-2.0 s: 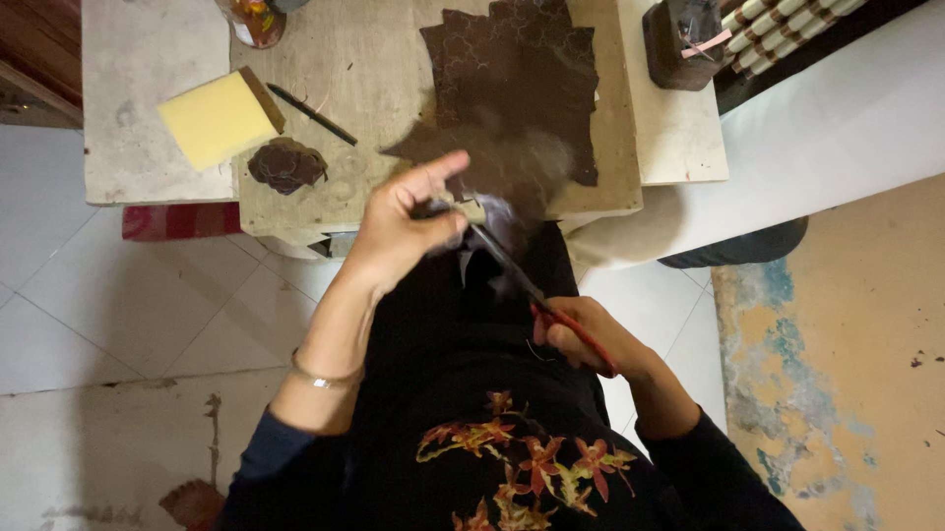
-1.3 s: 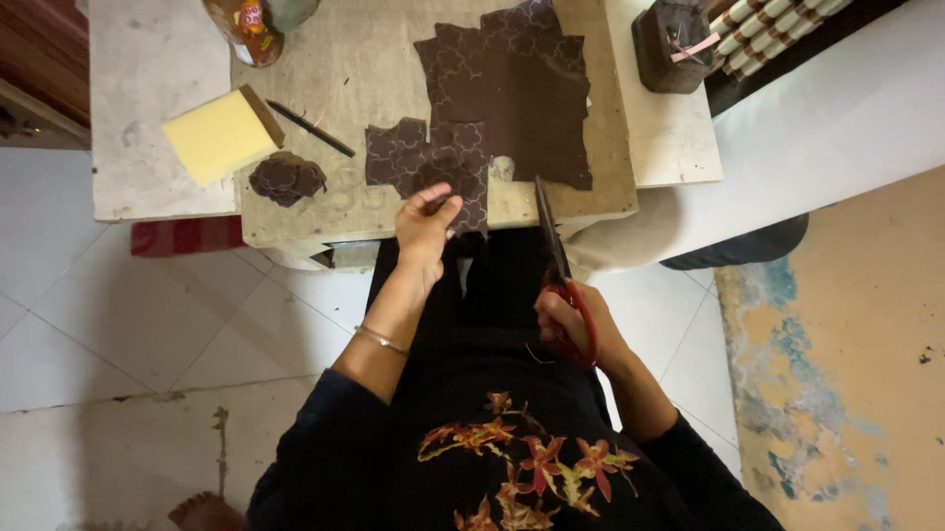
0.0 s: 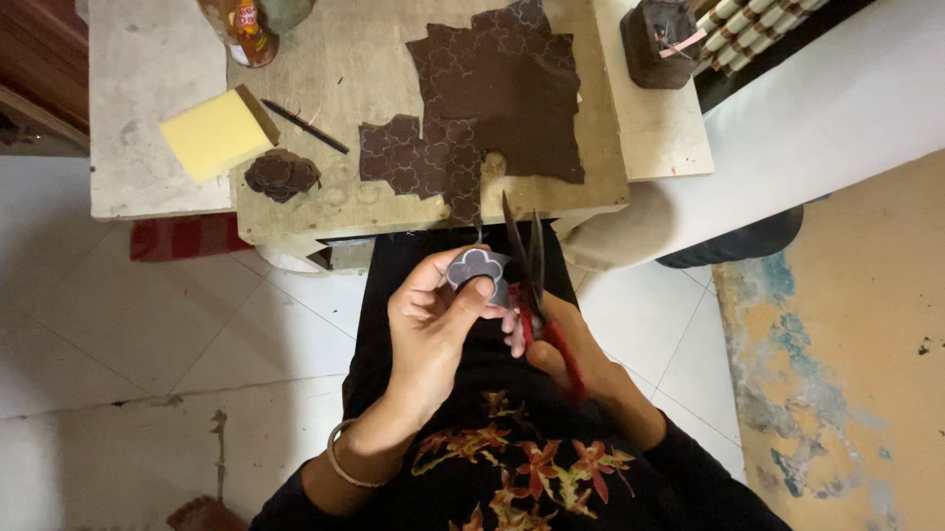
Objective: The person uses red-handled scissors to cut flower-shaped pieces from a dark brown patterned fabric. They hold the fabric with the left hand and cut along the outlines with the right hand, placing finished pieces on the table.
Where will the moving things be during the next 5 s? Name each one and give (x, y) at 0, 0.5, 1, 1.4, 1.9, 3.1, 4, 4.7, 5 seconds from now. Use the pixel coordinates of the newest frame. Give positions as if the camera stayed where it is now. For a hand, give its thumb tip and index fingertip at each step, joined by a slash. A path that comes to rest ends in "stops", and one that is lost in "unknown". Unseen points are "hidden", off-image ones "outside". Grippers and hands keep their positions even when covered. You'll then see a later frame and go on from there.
red-handled scissors: (532, 302) (521, 307) stops
small brown fabric flower piece: (478, 274) (477, 278) (471, 285) (468, 283) (467, 276) (471, 270) (466, 272) (456, 267) (455, 265)
left hand: (485, 284)/(490, 261) (485, 284)/(484, 271) (478, 281)/(478, 281) (474, 282)/(474, 277) (473, 274)/(473, 273) (487, 279)/(478, 277) (481, 284)/(476, 275) (472, 270)/(465, 275) (470, 270)/(465, 272)
right hand: (537, 354)/(505, 315) (523, 369)/(505, 333) (546, 373)/(518, 351) (546, 375)/(523, 354) (530, 356)/(526, 351) (542, 367)/(490, 324) (555, 369)/(528, 346) stops

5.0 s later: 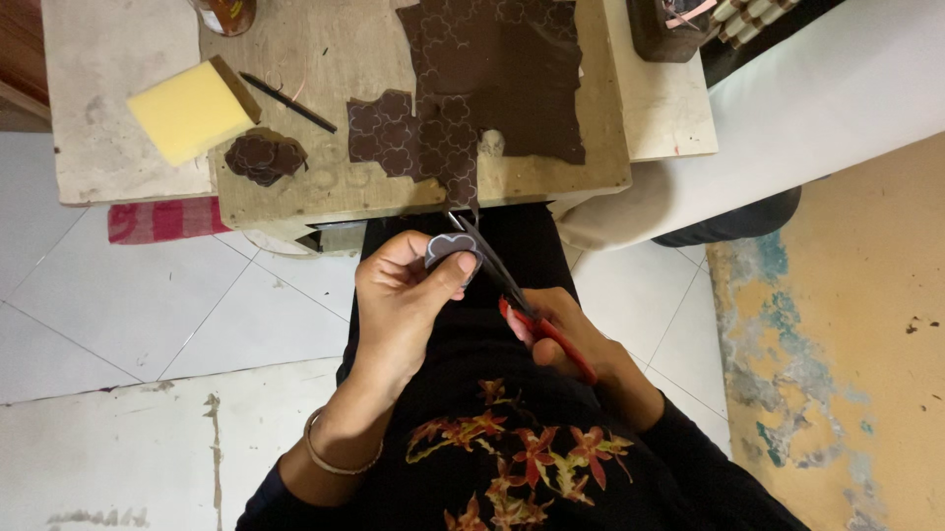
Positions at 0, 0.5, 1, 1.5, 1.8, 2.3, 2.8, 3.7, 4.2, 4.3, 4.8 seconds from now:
red-handled scissors: (515, 295) (507, 292) (506, 285) (498, 256) (501, 246) (500, 245) (499, 247) (498, 286) stops
small brown fabric flower piece: (452, 252) (454, 248) (458, 242) (429, 210) (422, 212) (421, 217) (421, 230) (432, 246) stops
left hand: (468, 257)/(463, 260) (471, 253)/(462, 260) (472, 246)/(468, 249) (435, 229)/(429, 206) (420, 219)/(419, 204) (425, 225)/(421, 202) (414, 229)/(415, 213) (437, 248)/(422, 200) stops
right hand: (553, 355)/(532, 336) (550, 348)/(519, 336) (504, 325)/(518, 332) (491, 266)/(486, 287) (491, 258)/(492, 275) (491, 254)/(489, 271) (492, 256)/(484, 285) (506, 328)/(497, 313) (497, 330)/(493, 309) (496, 329)/(495, 311) (506, 325)/(508, 321)

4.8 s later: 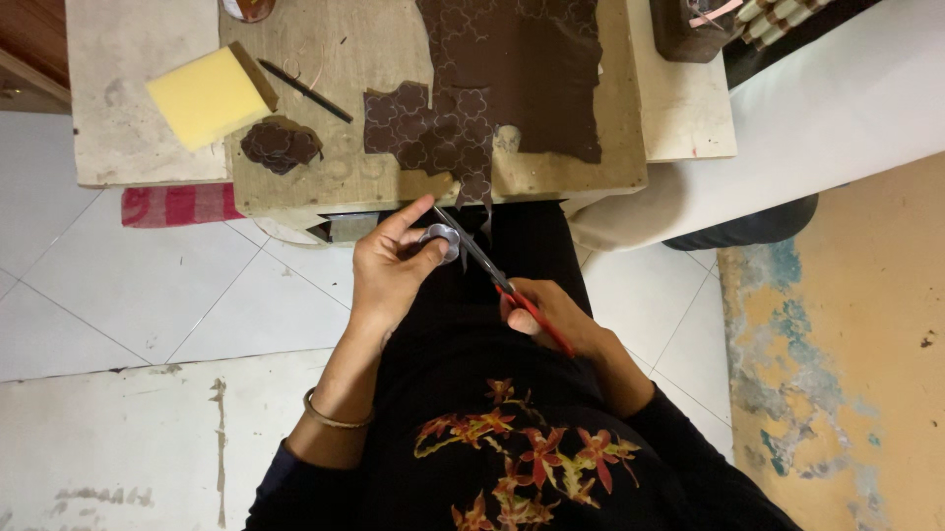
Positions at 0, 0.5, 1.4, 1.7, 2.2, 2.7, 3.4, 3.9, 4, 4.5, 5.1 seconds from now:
red-handled scissors: (503, 285) (518, 259) (505, 151) (476, 149) (556, 117) (563, 194) (614, 208) (672, 213) (678, 212) (592, 217) (562, 230)
small brown fabric flower piece: (440, 242) (390, 194) hidden hidden hidden hidden hidden hidden hidden hidden hidden
notched brown fabric sheet with flower outlines: (433, 131) (433, 131) (436, 138) (435, 138) (459, 141) (455, 148) (503, 168) (528, 210) (522, 203) (445, 185) (424, 153)
left hand: (444, 245)/(430, 197) (386, 200)/(388, 178) (412, 162)/(351, 115) (403, 154)/(369, 125) (407, 159)/(409, 147) (421, 171)/(418, 148) (417, 174)/(423, 158) (439, 255)/(455, 230) (430, 240)/(446, 208) (426, 289)/(461, 193) (456, 228)/(460, 211)
right hand: (515, 322)/(516, 318) (521, 265)/(512, 290) (485, 177)/(514, 171) (478, 166)/(491, 154) (529, 135)/(540, 129) (536, 218)/(548, 208) (572, 208)/(596, 205) (618, 211)/(649, 207) (619, 215)/(649, 210) (540, 227)/(561, 218) (529, 247)/(531, 221)

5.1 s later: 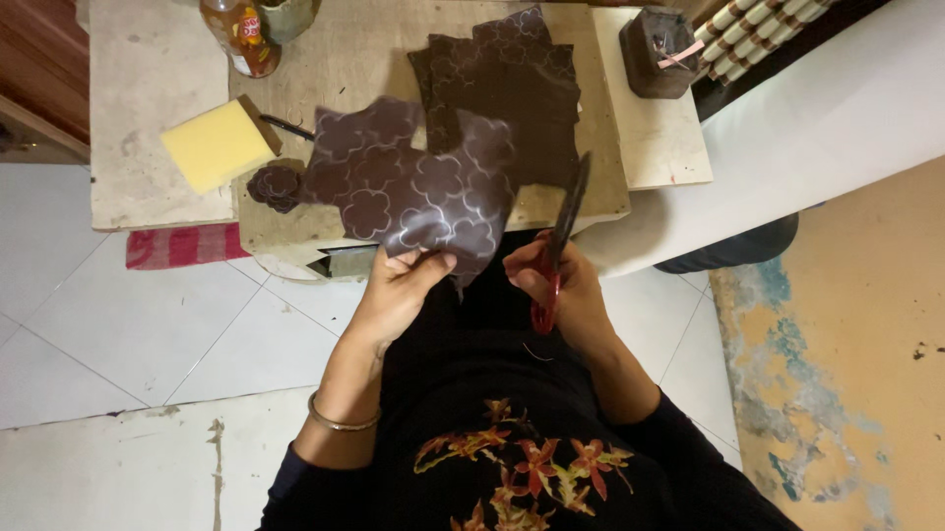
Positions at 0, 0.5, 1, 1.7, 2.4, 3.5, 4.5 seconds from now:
red-handled scissors: (552, 257) (576, 254) (617, 244) (525, 303) (507, 291) (503, 272) (486, 253)
notched brown fabric sheet with flower outlines: (418, 189) (463, 235) (497, 257) (434, 162) (466, 164) (478, 160) (461, 178)
left hand: (450, 258)/(454, 241) (465, 312)/(460, 302) (408, 296)/(442, 248) (404, 220)/(400, 200) (459, 228)/(443, 195) (466, 230)/(455, 203) (459, 228)/(450, 217)
right hand: (521, 273)/(522, 249) (532, 270)/(542, 257) (578, 246)/(599, 233) (511, 334)/(522, 326) (495, 326)/(500, 316) (502, 288)/(498, 306) (484, 254)/(490, 289)

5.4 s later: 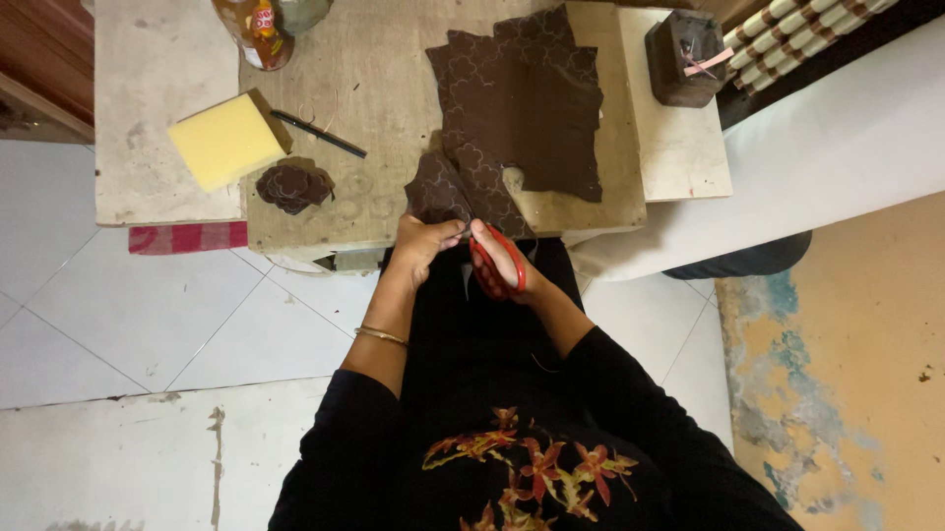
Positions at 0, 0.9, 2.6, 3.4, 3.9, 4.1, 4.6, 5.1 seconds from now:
red-handled scissors: (475, 226) (482, 221) (669, 236) (545, 176) (561, 176) (560, 175) (564, 181) (568, 182)
smaller angular brown patterned fabric piece: (436, 189) (424, 180) (599, 198) (502, 161) (501, 166) (502, 167) stops
left hand: (466, 219)/(458, 214) (447, 204)/(444, 192) unknown
right hand: (482, 221)/(478, 259) (486, 227)/(483, 258) (609, 266)/(596, 239) (521, 188)/(532, 177) (525, 192)/(537, 181) (524, 191)/(537, 181) (528, 192)/(541, 182) (532, 193)/(544, 184)

